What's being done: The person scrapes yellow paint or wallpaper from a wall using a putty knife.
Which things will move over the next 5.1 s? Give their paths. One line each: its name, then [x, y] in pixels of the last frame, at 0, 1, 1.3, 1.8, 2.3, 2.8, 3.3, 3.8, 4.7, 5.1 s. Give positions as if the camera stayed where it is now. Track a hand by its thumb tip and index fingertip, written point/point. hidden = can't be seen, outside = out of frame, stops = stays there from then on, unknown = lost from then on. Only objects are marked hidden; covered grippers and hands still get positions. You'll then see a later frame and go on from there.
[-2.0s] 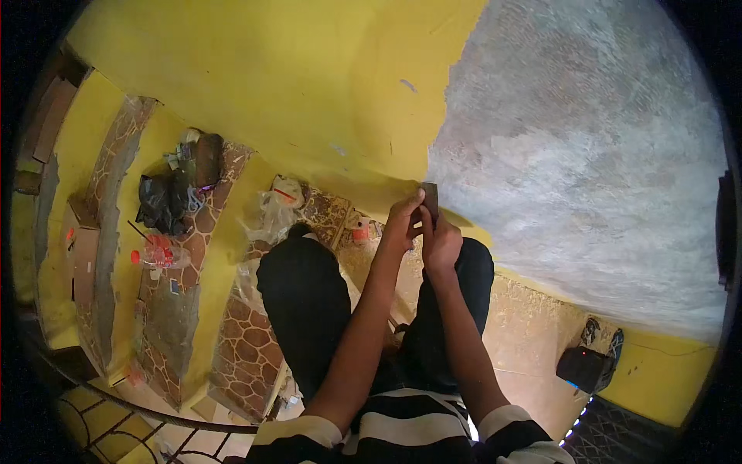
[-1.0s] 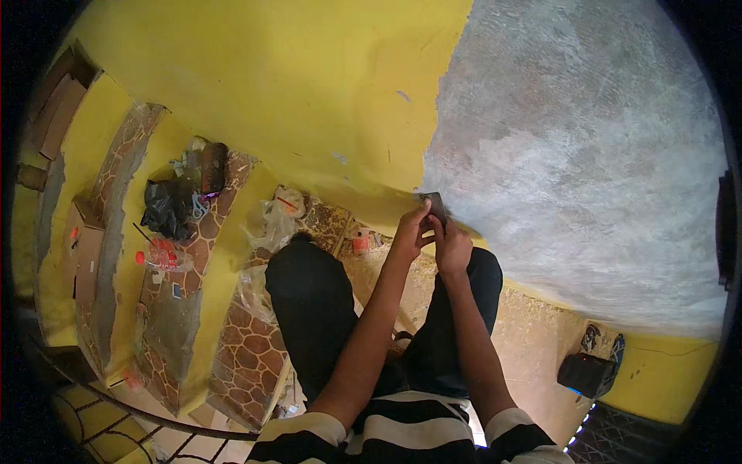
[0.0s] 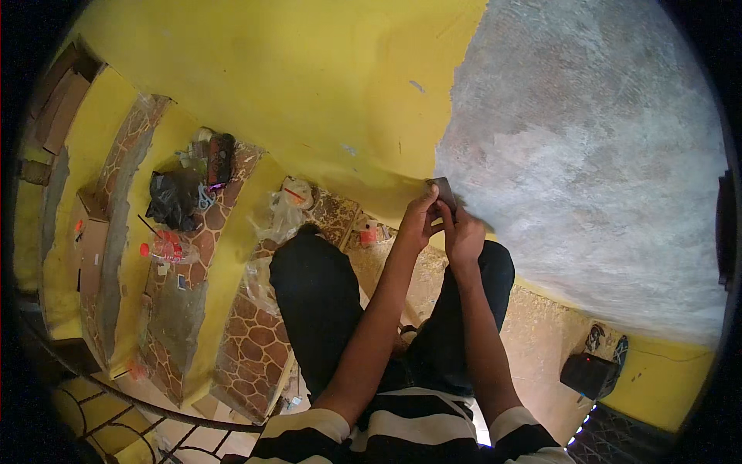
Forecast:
putty knife: [445, 195] [443, 190] [446, 200] [443, 193] [438, 197] [439, 200] [457, 193] [441, 197] [437, 198] [442, 180]
left hand: [434, 188]/[443, 196] [431, 180]/[436, 187] [438, 191]/[439, 198] [434, 184]/[436, 194] [432, 190]/[431, 198] [431, 192]/[434, 200] [449, 183]/[449, 188] [431, 188]/[436, 197] [428, 190]/[433, 198] [432, 172]/[434, 178]
right hand: [446, 209]/[455, 217] [440, 198]/[446, 202] [442, 210]/[448, 214] [442, 205]/[450, 215] [437, 211]/[446, 222] [438, 211]/[446, 224] [454, 204]/[454, 211] [438, 210]/[446, 218] [437, 209]/[443, 211] [438, 193]/[443, 199]

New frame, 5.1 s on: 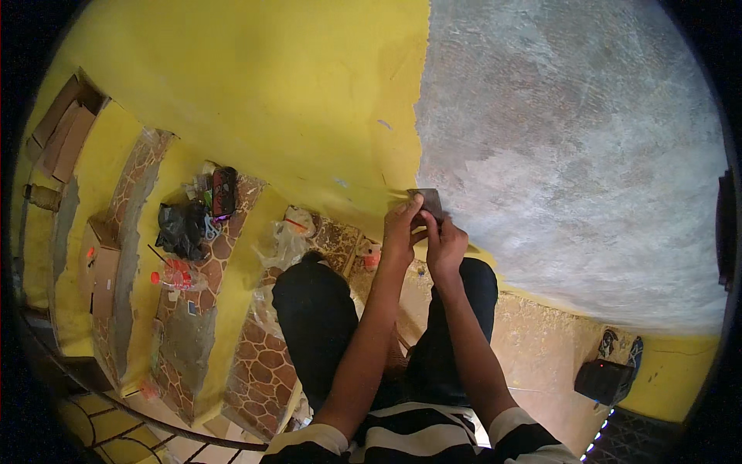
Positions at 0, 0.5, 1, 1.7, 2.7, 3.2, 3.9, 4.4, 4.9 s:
putty knife: [431, 205] [412, 243] [477, 256] [488, 257] [489, 255] [477, 253] [481, 256] [477, 250] [475, 251]
left hand: [420, 199]/[423, 205] [400, 249]/[400, 254] [454, 271]/[460, 268] [482, 256]/[486, 260] [484, 256]/[486, 261] [471, 254]/[474, 257] [477, 254]/[479, 260] [473, 250]/[475, 255] [470, 251]/[473, 257]
right hand: [429, 219]/[435, 224] [412, 250]/[421, 259] [481, 266]/[487, 271] [491, 267]/[496, 271] [492, 268]/[500, 276] [481, 264]/[488, 270] [483, 267]/[490, 275] [480, 262]/[487, 268] [477, 263]/[485, 270]

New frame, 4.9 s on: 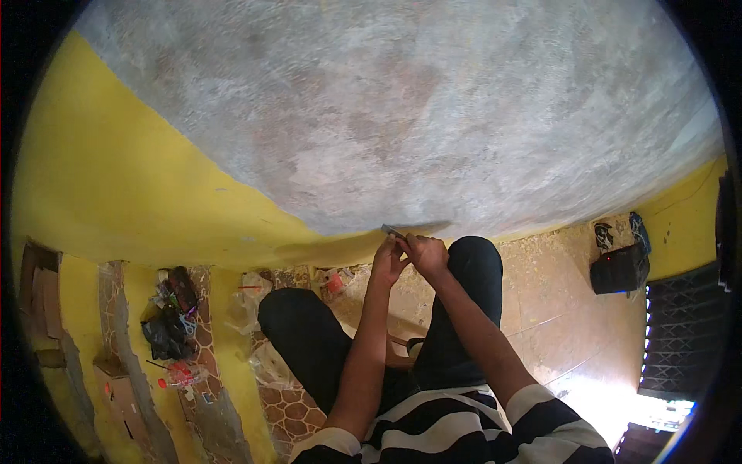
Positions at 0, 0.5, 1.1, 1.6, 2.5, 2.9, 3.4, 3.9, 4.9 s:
putty knife: [395, 233] [377, 236] [372, 236] [388, 235] [384, 233] [390, 235] [399, 234] [377, 234] [388, 235]
left hand: [392, 235]/[398, 238] [372, 239]/[379, 240] [369, 238]/[375, 241] [384, 235]/[390, 238] [381, 235]/[389, 237] [384, 236]/[391, 238] [393, 234]/[402, 238] [371, 236]/[380, 239] [379, 236]/[389, 239]
right hand: [401, 242]/[414, 244] [383, 244]/[394, 244] [380, 243]/[392, 248] [395, 242]/[406, 245] [391, 242]/[404, 245] [394, 243]/[405, 248] [404, 242]/[416, 246] [383, 244]/[396, 247] [391, 242]/[404, 247]

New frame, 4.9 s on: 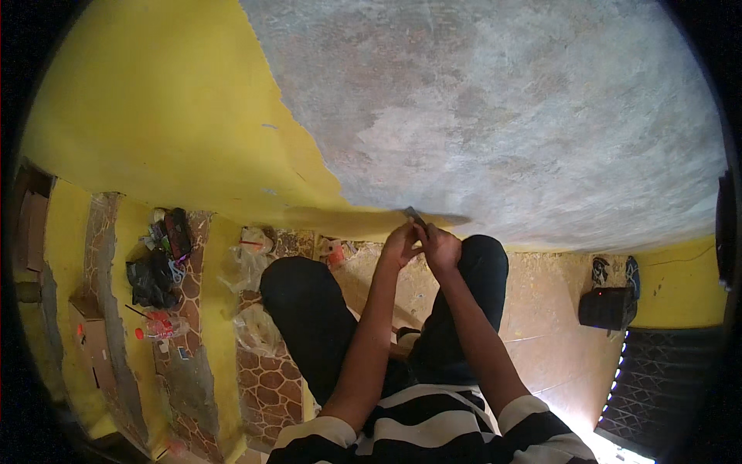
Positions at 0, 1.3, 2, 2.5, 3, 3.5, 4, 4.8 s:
putty knife: [417, 219] [399, 216] [396, 218] [396, 216] [410, 217] [390, 214] [396, 215] [404, 216]
left hand: [408, 218]/[416, 223] [395, 214]/[401, 223] [387, 216]/[396, 222] [386, 215]/[395, 222] [402, 217]/[411, 219] [382, 214]/[392, 217] [387, 214]/[397, 219] [393, 213]/[404, 219]
right hand: [420, 227]/[431, 235] [403, 226]/[415, 231] [399, 228]/[410, 236] [400, 225]/[412, 231] [417, 228]/[426, 231] [397, 225]/[407, 229] [401, 225]/[411, 230] [408, 228]/[418, 232]

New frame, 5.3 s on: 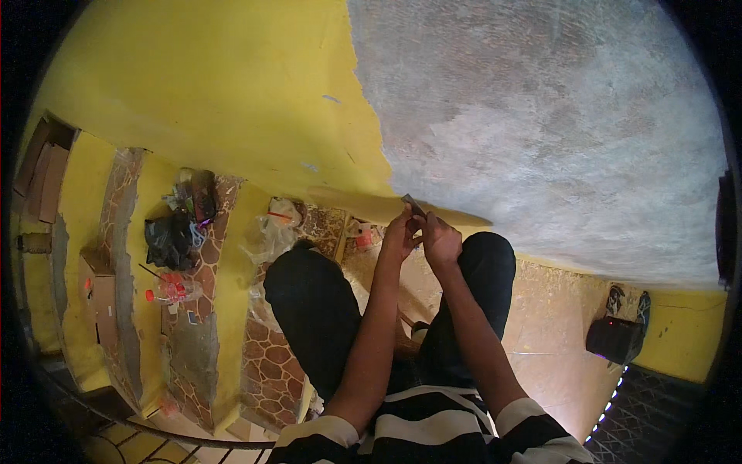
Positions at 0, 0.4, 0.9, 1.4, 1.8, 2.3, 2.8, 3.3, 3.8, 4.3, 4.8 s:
putty knife: [415, 208] [432, 214] [439, 215] [434, 213] [418, 210] [408, 208] [330, 233] [316, 256] [310, 250] [303, 254] [298, 259]
left hand: [406, 205]/[417, 211] [424, 209]/[433, 217] [431, 210]/[441, 217] [424, 208]/[434, 214] [408, 206]/[419, 214] [397, 209]/[406, 214] [329, 237]/[340, 232] [310, 255]/[318, 251] [309, 251]/[315, 246] [303, 254]/[311, 248] [298, 258]/[303, 256]
right hand: [421, 221]/[431, 225] [436, 224]/[445, 232] [443, 225]/[452, 233] [438, 223]/[448, 230] [422, 220]/[432, 226] [411, 221]/[418, 222] [337, 239]/[342, 231] [307, 227]/[299, 212] [301, 222]/[296, 219] [292, 230]/[288, 229] [279, 238]/[276, 228]

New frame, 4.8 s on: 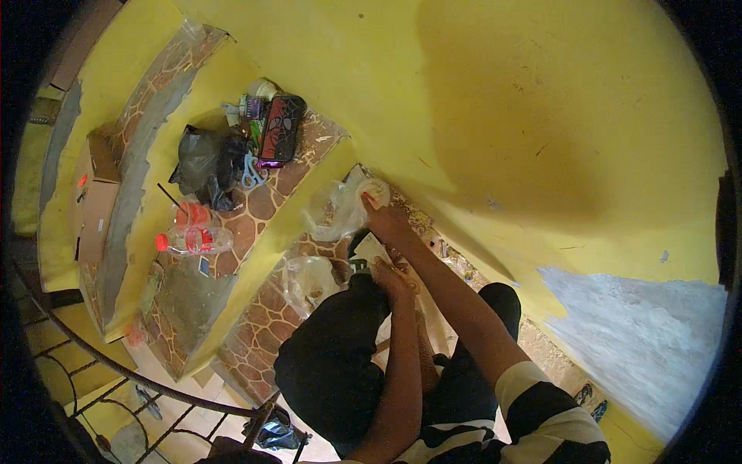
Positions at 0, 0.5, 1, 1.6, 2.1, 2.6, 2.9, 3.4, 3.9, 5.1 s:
putty knife: [377, 255] [373, 259] [389, 258] [384, 254] [386, 255] [422, 251] [509, 287] [554, 302] [547, 297] [547, 296]
plastic cup with red straw: [373, 195] [367, 199] [390, 207] [335, 148] [298, 110] [310, 115] stops
left hand: [378, 256]/[384, 254] [376, 260]/[381, 256] [392, 260]/[400, 255] [385, 256]/[394, 253] [384, 252]/[395, 247] [415, 247]/[429, 247] [498, 278]/[510, 282] [542, 300]/[545, 303] [542, 289]/[547, 295] [542, 291]/[546, 292]
right hand: [369, 223]/[368, 209] [369, 222]/[385, 195] [400, 229]/[398, 203] [335, 168]/[355, 128] [306, 133]/[317, 89] [466, 271]/[469, 263] [513, 311]/[520, 310] [552, 330]/[555, 322] [543, 321]/[547, 321] [545, 316]/[544, 318]

